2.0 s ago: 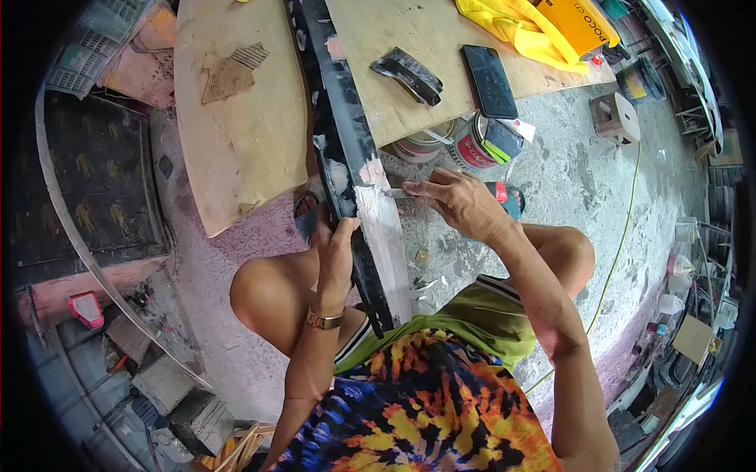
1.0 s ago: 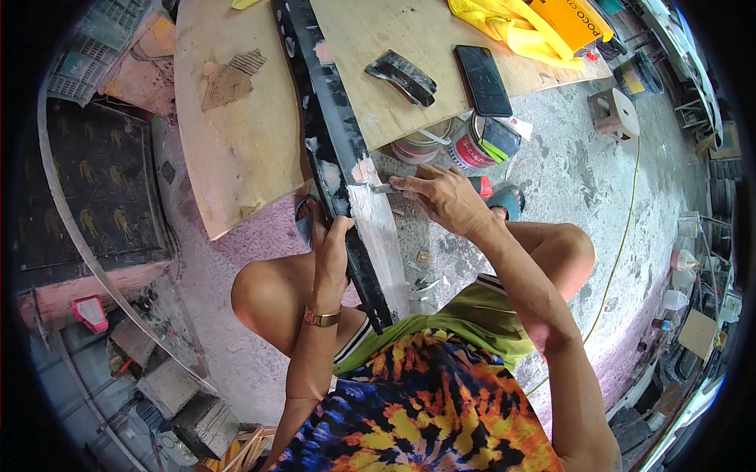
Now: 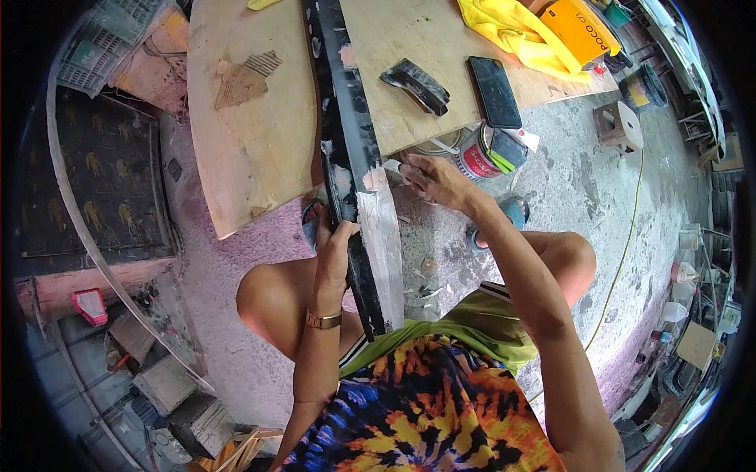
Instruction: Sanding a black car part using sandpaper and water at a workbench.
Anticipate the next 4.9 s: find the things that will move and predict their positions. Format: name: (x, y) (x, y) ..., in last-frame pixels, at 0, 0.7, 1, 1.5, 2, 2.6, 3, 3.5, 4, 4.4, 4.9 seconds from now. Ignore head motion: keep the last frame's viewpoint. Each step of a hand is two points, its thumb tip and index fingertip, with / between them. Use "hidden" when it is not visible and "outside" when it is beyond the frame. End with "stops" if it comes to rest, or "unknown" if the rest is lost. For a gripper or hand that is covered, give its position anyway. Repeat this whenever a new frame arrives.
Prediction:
long black car part with filler patches: (356, 162) (356, 161) (351, 166) (351, 156) (353, 138) (341, 133) (338, 132) (350, 135) stops
red and black utility knife: (425, 183) (443, 196) (474, 226) (441, 233) (451, 208) (419, 195) (452, 251) (455, 211) (423, 192) (422, 194) (426, 176)
left hand: (351, 226)/(348, 210) (352, 224)/(347, 207) (350, 228)/(345, 208) (349, 218)/(347, 205) (344, 177)/(355, 171) (326, 181)/(340, 179) (321, 185)/(340, 181) (341, 185)/(344, 178) (345, 183)/(359, 176) stops
right hand: (404, 173)/(411, 180) (404, 194)/(410, 204) (444, 199)/(430, 214) (405, 260)/(385, 215) (424, 188)/(427, 197) (415, 205)/(388, 160) (435, 260)/(410, 230) (437, 191)/(434, 201) (401, 183)/(405, 187) (401, 188)/(405, 194) (405, 166)/(412, 173)

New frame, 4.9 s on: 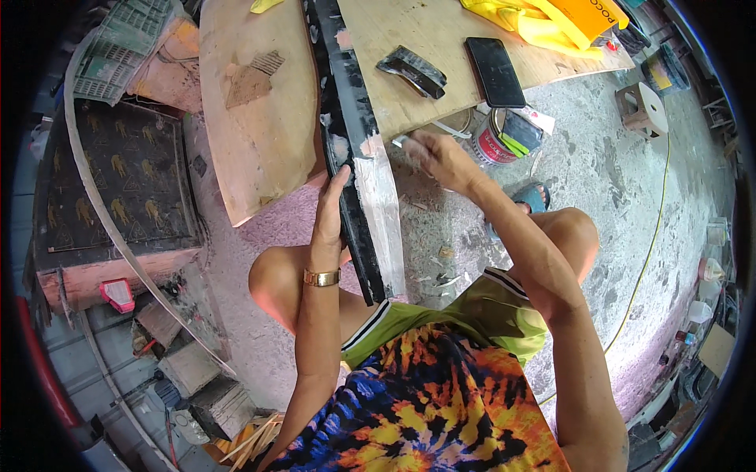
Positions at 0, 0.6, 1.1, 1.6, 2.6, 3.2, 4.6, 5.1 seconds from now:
long black car part with filler patches: (352, 127) (336, 121) (321, 120) (328, 105) (319, 92) (308, 91) (316, 99) (316, 99)
red and black utility knife: (431, 162) (384, 109) (379, 83) stops
left hand: (345, 169)/(365, 163) (336, 198)/(328, 178) (315, 174)/(311, 162) (315, 151)/(310, 144) (351, 238)/(331, 201) (327, 211)/(304, 162) (441, 257)/(440, 251) (416, 277)/(413, 262)
right hand: (404, 152)/(414, 159) (366, 59)/(366, 67) (320, 173)/(330, 133) (411, 307)/(409, 270) (437, 271)/(435, 257) (433, 271)/(430, 257) (534, 155)/(536, 153) (532, 117)/(536, 110)

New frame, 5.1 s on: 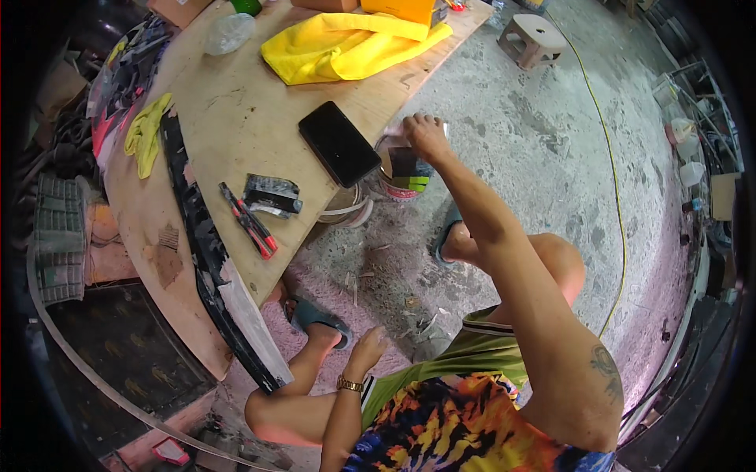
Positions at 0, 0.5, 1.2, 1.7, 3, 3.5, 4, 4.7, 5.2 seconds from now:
white hardener tube: (413, 130) (401, 264) (418, 282) stops
metal putty scraper with green grip: (409, 168) (409, 168) (400, 218) (371, 310) (378, 314) (389, 302) (385, 300) (368, 335) (332, 344)
metal putty scraper with green grip: (411, 164) (411, 164) (402, 215) (368, 307) (374, 312) (386, 299) (383, 297) (370, 330) (330, 340)
round metal can lid: (403, 159) (403, 159) (403, 159) (390, 165) (391, 156) (409, 145) (509, 186) (474, 257) (474, 257)
left hand: (388, 340)/(381, 327) (385, 340)/(380, 329) (380, 319)/(378, 310) (379, 311)/(378, 310) (394, 313)/(381, 317) (395, 315)/(384, 320) (386, 308)/(388, 310) (382, 332)/(384, 326) (294, 391)/(292, 390)
right hand: (409, 134)/(410, 124) (400, 277)/(408, 265) (410, 220)/(410, 229) (385, 190)/(385, 178) (393, 170)/(398, 169) (396, 156)/(402, 152) (514, 176)/(510, 165) (571, 219)/(556, 208) (343, 312)/(331, 300)

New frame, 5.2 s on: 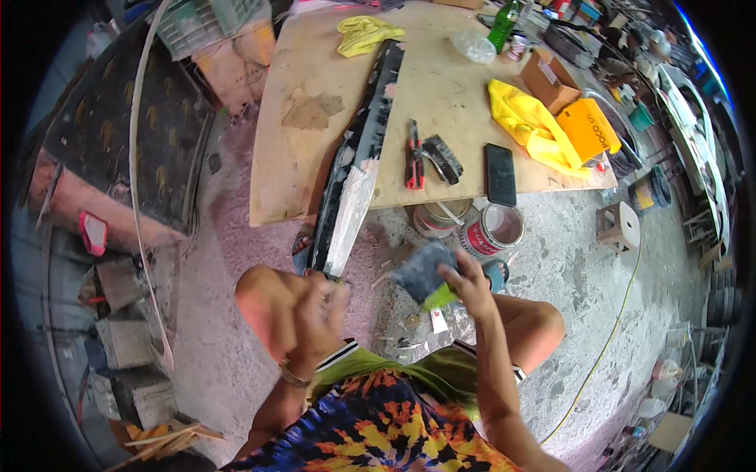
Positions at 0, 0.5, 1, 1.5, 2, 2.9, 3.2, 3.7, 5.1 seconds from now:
long black car part with filler patches: (361, 151) (367, 151) (354, 157) (347, 173) stops
red and black utility knife: (415, 157) (425, 158) (435, 158) stops
metal putty scraper with green grip: (423, 276) (428, 219) (421, 228) (402, 237) (387, 269) (387, 265) (377, 257) (387, 265) (389, 266)
metal putty scraper with green grip: (430, 271) (434, 220) (427, 228) (407, 238) (402, 263) (419, 263) (413, 257) (412, 264) (413, 268)
left hand: (347, 286)/(340, 286) (315, 252)/(312, 221) (263, 234)/(264, 217) (316, 256)/(320, 254) (378, 267)/(379, 266) (384, 263)/(391, 256) (377, 257)/(389, 249) (392, 273)/(393, 267) (389, 274)/(396, 264)
right hand: (436, 268)/(434, 254) (420, 213)/(404, 192) (427, 216)/(430, 212) (411, 249)/(407, 232) (408, 278)/(408, 267) (429, 262)/(420, 245) (416, 243)/(414, 236) (409, 245)/(416, 247) (414, 248)/(415, 251)

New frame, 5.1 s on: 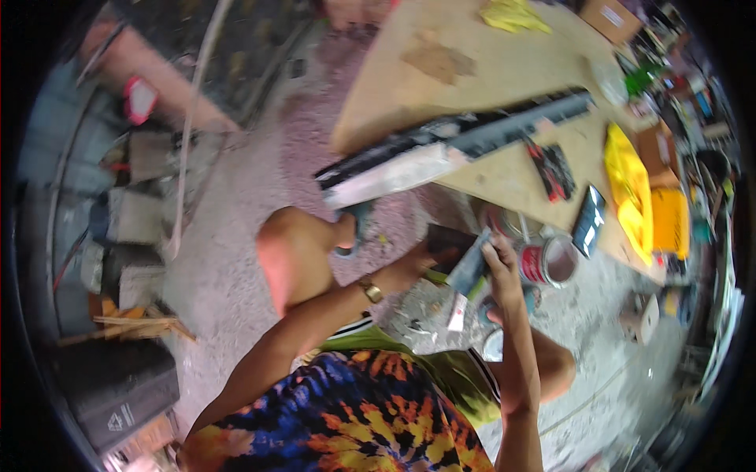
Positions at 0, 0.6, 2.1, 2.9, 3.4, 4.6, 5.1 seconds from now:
metal putty scraper with green grip: (445, 250) (432, 233) (437, 253) (426, 258) (421, 262) (427, 241) (437, 243)
metal putty scraper with green grip: (470, 264) (451, 270) (460, 262) (465, 262) (470, 251) (469, 233) (455, 231)
left hand: (443, 259)/(452, 250) (432, 228)/(420, 209) (441, 266)/(442, 254) (426, 275)/(429, 269) (422, 262)/(410, 256) (424, 240)/(427, 244) (438, 251)/(435, 251)
right hand: (480, 244)/(479, 248) (458, 253)/(455, 251) (461, 239)/(464, 241) (475, 246)/(474, 241) (484, 258)/(486, 239) (479, 245)/(482, 235) (460, 245)/(459, 247)

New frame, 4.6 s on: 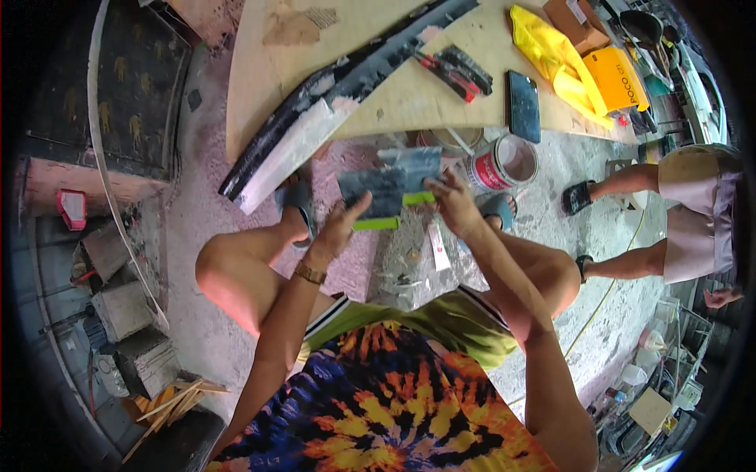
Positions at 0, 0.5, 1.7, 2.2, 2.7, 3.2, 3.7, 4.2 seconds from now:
metal putty scraper with green grip: (371, 197) (382, 195) (378, 205) (392, 231) (386, 224) (376, 209) (380, 207) (371, 205)
metal putty scraper with green grip: (412, 172) (396, 175) (409, 200) (415, 214) (412, 217) (432, 203) (423, 220) (410, 213)
left hand: (366, 198)/(373, 200) (385, 202)/(385, 204) (384, 206)/(381, 202) (397, 233)/(395, 223) (396, 225)/(390, 218) (378, 206)/(380, 211) (375, 199)/(384, 197) (370, 197)/(385, 197)
right hand: (428, 180)/(427, 169) (407, 187)/(407, 190) (415, 185)/(415, 183) (407, 191)/(417, 188) (404, 194)/(412, 192) (428, 185)/(432, 188) (418, 186)/(416, 196) (406, 188)/(411, 195)

